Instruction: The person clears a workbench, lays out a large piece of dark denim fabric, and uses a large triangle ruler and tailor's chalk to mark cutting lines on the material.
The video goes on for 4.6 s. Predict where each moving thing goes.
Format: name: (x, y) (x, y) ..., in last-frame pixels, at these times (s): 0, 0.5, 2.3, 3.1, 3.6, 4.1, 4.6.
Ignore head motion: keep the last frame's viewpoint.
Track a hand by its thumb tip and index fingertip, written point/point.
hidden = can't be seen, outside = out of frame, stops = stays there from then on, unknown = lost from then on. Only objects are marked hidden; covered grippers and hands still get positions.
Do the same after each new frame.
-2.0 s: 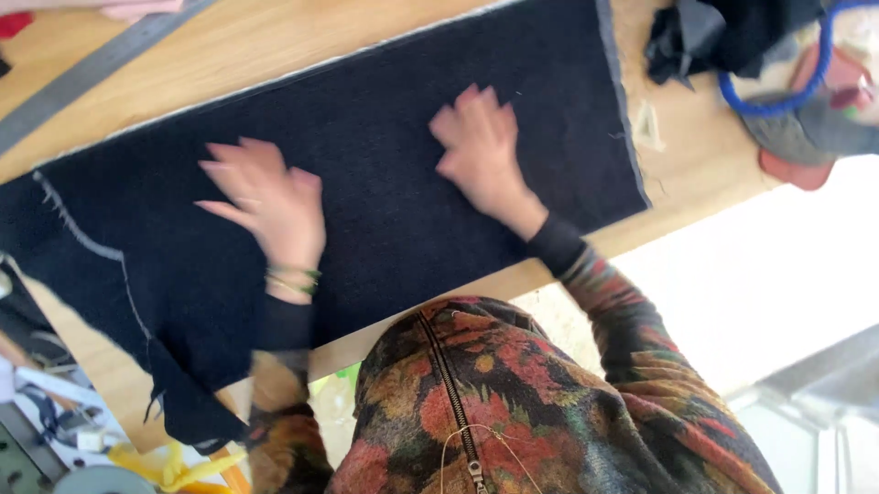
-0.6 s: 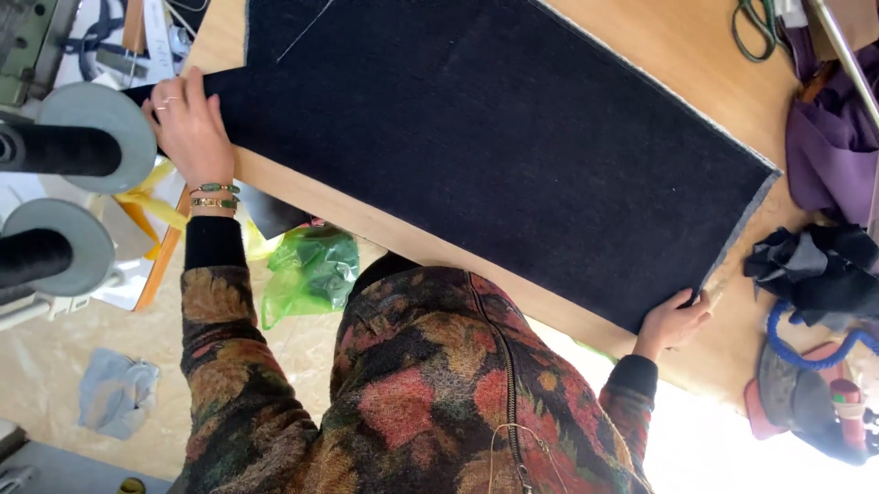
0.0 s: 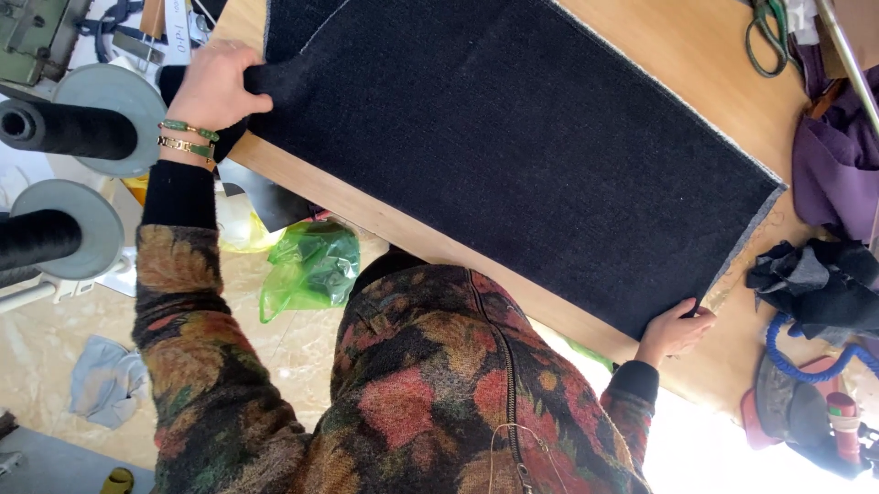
large dark denim fabric: (488, 130) (479, 135) (459, 133) (490, 137) stops
left hand: (266, 98)/(261, 75) (264, 71)/(244, 43) (542, 249)/(542, 212) (253, 231)/(242, 222) (151, 217)/(143, 205) (141, 228)/(114, 198) (136, 233)/(120, 219)
right hand: (698, 301)/(699, 311) (700, 302)/(700, 312) (691, 311)/(713, 300) (554, 291)/(556, 266) (489, 272)/(490, 251) (488, 265)/(490, 246) (495, 264)/(493, 244)

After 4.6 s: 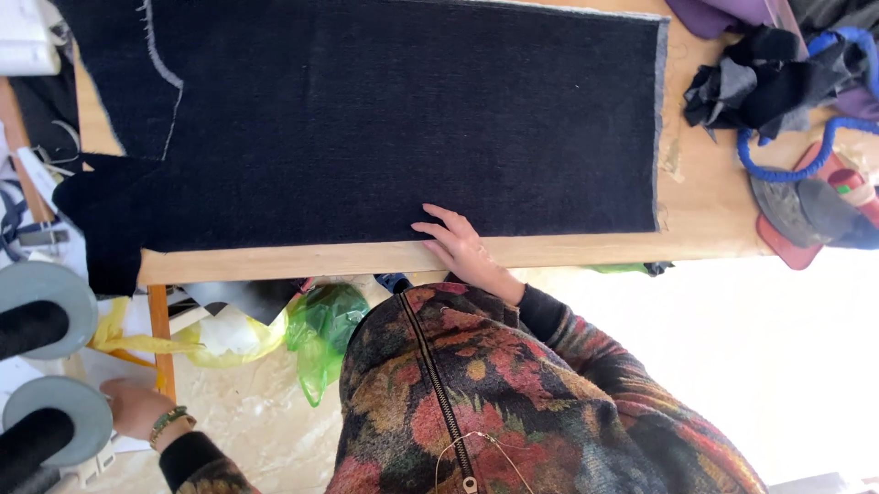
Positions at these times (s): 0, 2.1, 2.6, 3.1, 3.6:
left hand: (129, 391)/(107, 386) (603, 139)/(592, 126) (605, 140)/(596, 127) (600, 145)/(585, 134) (595, 147)/(585, 137)

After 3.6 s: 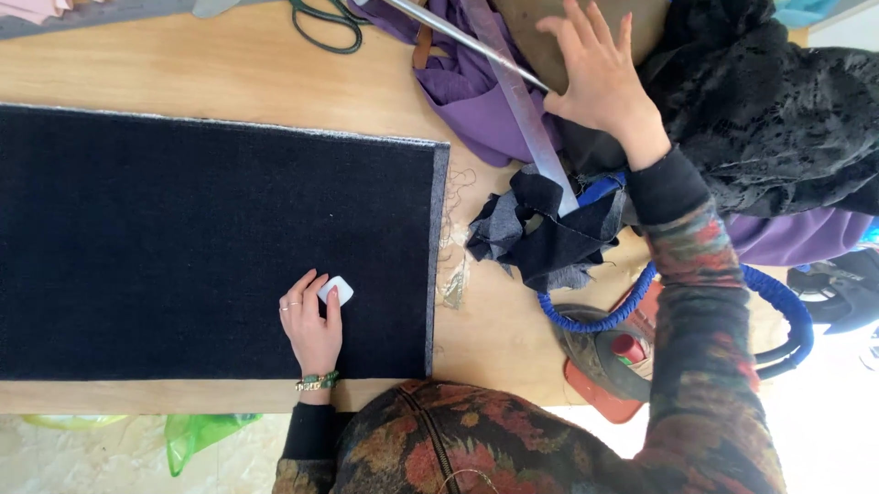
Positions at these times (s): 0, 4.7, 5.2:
purple cloth: (474, 96) (474, 96) (522, 74)

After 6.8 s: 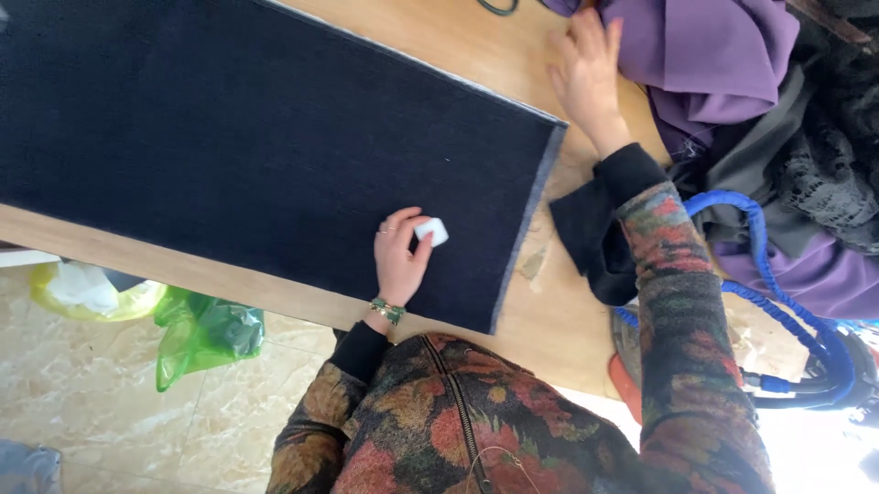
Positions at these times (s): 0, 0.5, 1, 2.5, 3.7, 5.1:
white tailor's chalk: (431, 232) (434, 229) (434, 229) (434, 229) (434, 229) (512, 221)
translucent triangle ruler: hidden hidden hidden hidden (256, 13) (420, 228)
purple cloth: (707, 58) (670, 50) stops
left hand: (428, 233)/(427, 221) (282, 216)/(280, 197) (192, 172)/(182, 149) (188, 156)/(182, 138) (191, 154)/(180, 137) (406, 257)/(392, 209)
right hand: (554, 60)/(551, 34) outside outside unknown

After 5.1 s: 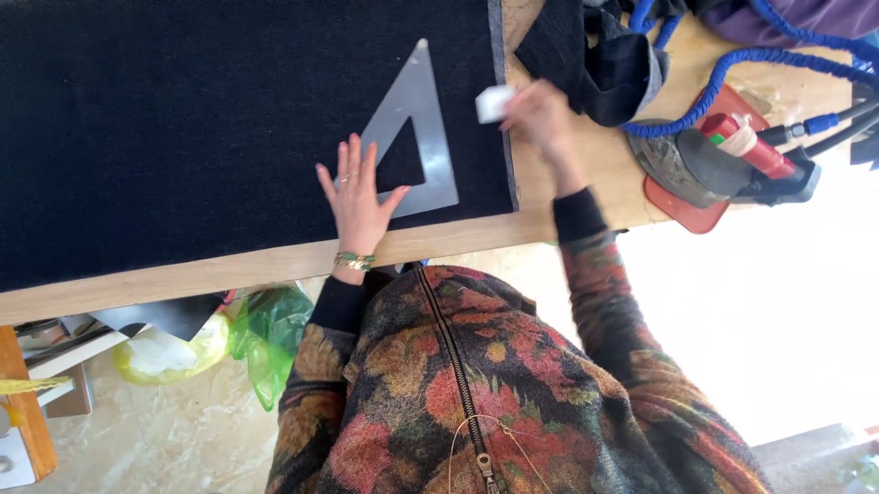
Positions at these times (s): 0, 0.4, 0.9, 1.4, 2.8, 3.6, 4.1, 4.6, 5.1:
white tailor's chalk: (494, 104) (571, 68) (550, 176) (387, 227) outside outside outside outside outside
translucent triangle ruler: (408, 151) (465, 147) (460, 158) (306, 195) outside outside outside outside outside
left hand: (408, 185)/(374, 144) (457, 183)/(431, 137) (452, 194)/(427, 145) (303, 230)/(274, 181) outside outside outside outside outside
right hand: (501, 104)/(512, 105) (576, 66)/(581, 53) (555, 177)/(557, 177) (386, 231)/(398, 221) outside outside outside outside outside

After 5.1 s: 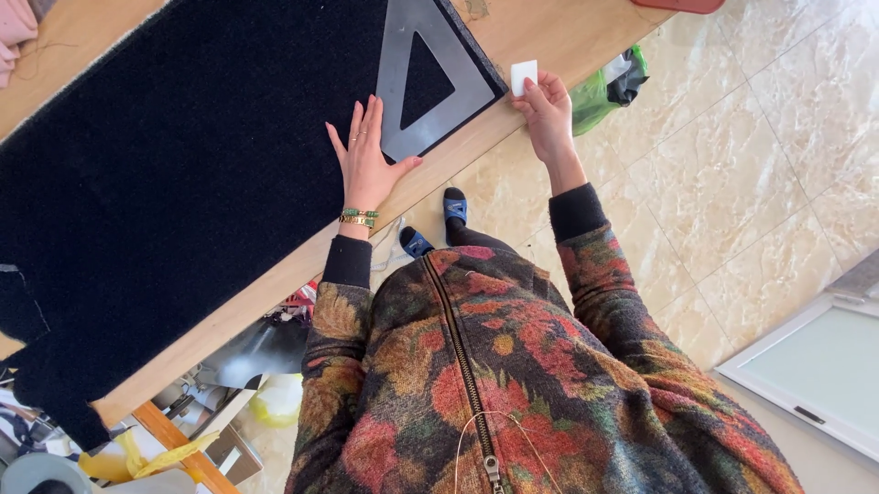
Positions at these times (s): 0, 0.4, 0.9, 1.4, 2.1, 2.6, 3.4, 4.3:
white tailor's chalk: (523, 77) (523, 76) (525, 76) (524, 77) (491, 38) (509, 42) (521, 61) (515, 62)
left hand: (422, 159)/(378, 97) (422, 159)/(377, 95) (403, 151)/(380, 103) (406, 153)/(381, 103) (458, 91)/(433, 40) (470, 98)/(425, 32) (360, 101)/(341, 74) (417, 129)/(377, 81)
right hand: (527, 79)/(531, 77) (526, 79)/(531, 75) (527, 78)/(533, 75) (527, 79)/(533, 76) (501, 32)/(506, 40) (517, 38)/(519, 46) (529, 57)/(531, 65) (519, 61)/(524, 59)

